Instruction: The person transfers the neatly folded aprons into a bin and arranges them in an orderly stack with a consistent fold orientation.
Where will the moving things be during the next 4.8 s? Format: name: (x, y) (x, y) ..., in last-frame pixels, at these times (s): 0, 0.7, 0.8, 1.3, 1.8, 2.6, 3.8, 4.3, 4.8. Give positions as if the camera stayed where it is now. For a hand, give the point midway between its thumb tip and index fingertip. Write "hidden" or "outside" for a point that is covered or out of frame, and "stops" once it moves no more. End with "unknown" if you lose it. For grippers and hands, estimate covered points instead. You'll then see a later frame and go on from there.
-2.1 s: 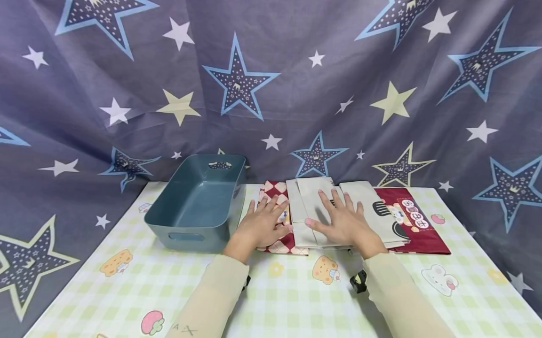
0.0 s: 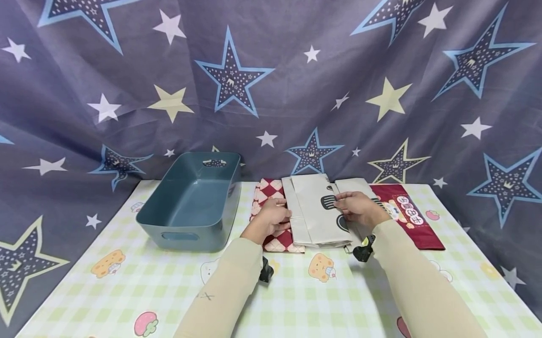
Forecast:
folded cream apron with utensil print: (316, 209) (316, 208) (316, 206) (311, 196) (306, 187) (275, 179) (210, 178) (196, 183) (198, 207)
left hand: (283, 205) (285, 202) (284, 200) (280, 189) (272, 179) (242, 170) (181, 165) (168, 169) (155, 171)
right hand: (326, 202) (326, 199) (326, 197) (323, 188) (318, 179) (293, 171) (236, 169) (222, 172) (226, 174)

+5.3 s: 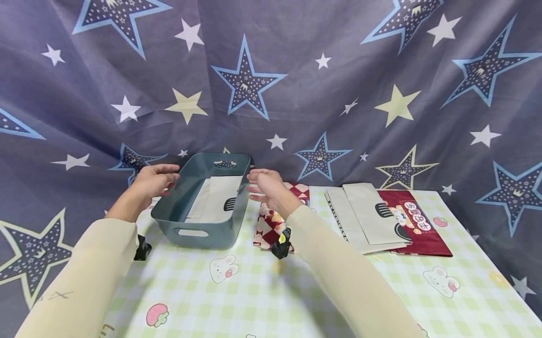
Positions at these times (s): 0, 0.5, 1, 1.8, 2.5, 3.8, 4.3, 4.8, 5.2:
folded red checkered apron: (276, 219) (276, 219) (276, 219) (276, 219) (276, 219) (287, 218) stops
left hand: (173, 170) (182, 169) (199, 171) (235, 165) (263, 166) (269, 193) (262, 198) stops
right hand: (243, 175) (251, 175) (265, 179) (285, 187) (299, 190) (302, 199) stops

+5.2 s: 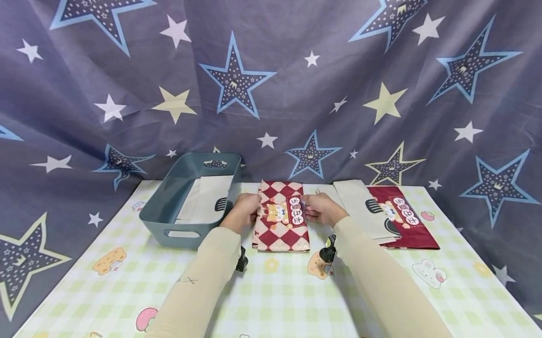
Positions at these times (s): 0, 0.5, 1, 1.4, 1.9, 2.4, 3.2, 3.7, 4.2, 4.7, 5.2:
folded red checkered apron: (282, 216) (286, 216) (286, 215) (286, 213) (287, 207) (289, 199) (274, 196) (259, 194) (242, 192) (222, 194) (209, 192)
left hand: (253, 199) (258, 204) (261, 201) (262, 198) (262, 195) (263, 183) (244, 178) (230, 176) (213, 175) (196, 177) (187, 175)
right hand: (295, 200) (293, 205) (295, 205) (295, 204) (295, 197) (298, 190) (286, 182) (274, 181) (258, 180) (241, 181) (230, 179)

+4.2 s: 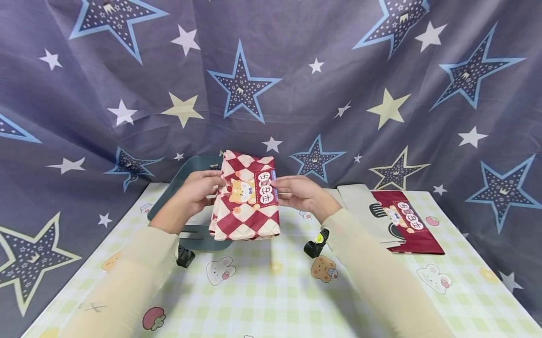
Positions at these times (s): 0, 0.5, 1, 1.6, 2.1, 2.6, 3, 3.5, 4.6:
folded red checkered apron: (247, 194) (228, 196) (216, 194) (205, 186) (202, 180) (211, 202) stops
left hand: (220, 177) (203, 179) (194, 177) (186, 168) (183, 162) (178, 161) (182, 161) (189, 167) (268, 186)
right hand: (263, 182) (246, 183) (236, 181) (230, 171) (229, 166) (237, 173) (243, 174) (267, 177) (339, 191)

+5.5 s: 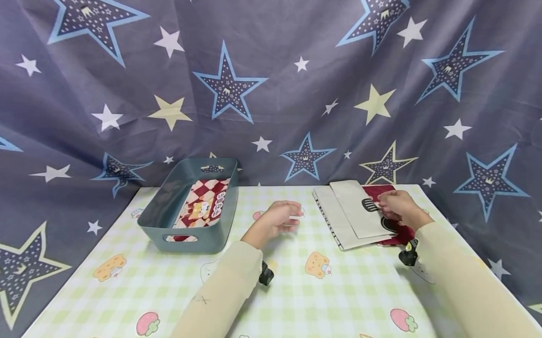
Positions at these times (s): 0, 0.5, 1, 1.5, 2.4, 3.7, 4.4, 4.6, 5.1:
folded cream apron with utensil print: (352, 214) (352, 214) (350, 214) (343, 216) (333, 217) (319, 213) (308, 203) (304, 201) (293, 193)
left hand: (294, 208) (308, 210) (309, 212) (308, 211) (294, 207) (296, 213) (283, 200) (278, 197) (267, 189)
right hand: (370, 198) (364, 202) (360, 202) (351, 206) (341, 213) (327, 204) (318, 193) (315, 190) (305, 183)

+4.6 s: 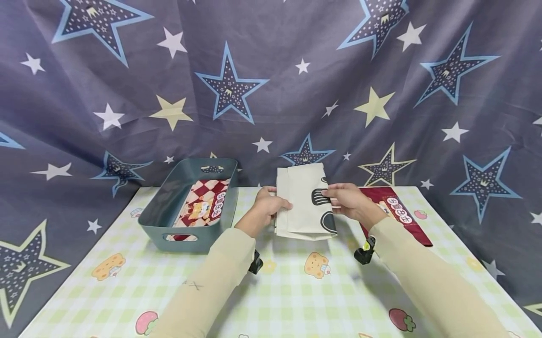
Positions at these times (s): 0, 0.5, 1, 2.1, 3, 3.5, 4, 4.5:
folded cream apron with utensil print: (304, 201) (294, 194) (279, 191) (238, 183) (203, 182) (196, 194) (199, 201) (199, 201)
left hand: (278, 197) (268, 189) (253, 186) (216, 175) (181, 176) (171, 176) (176, 178) (190, 176)
right hand: (315, 191) (305, 184) (292, 180) (258, 172) (227, 169) (228, 172) (238, 175) (251, 174)

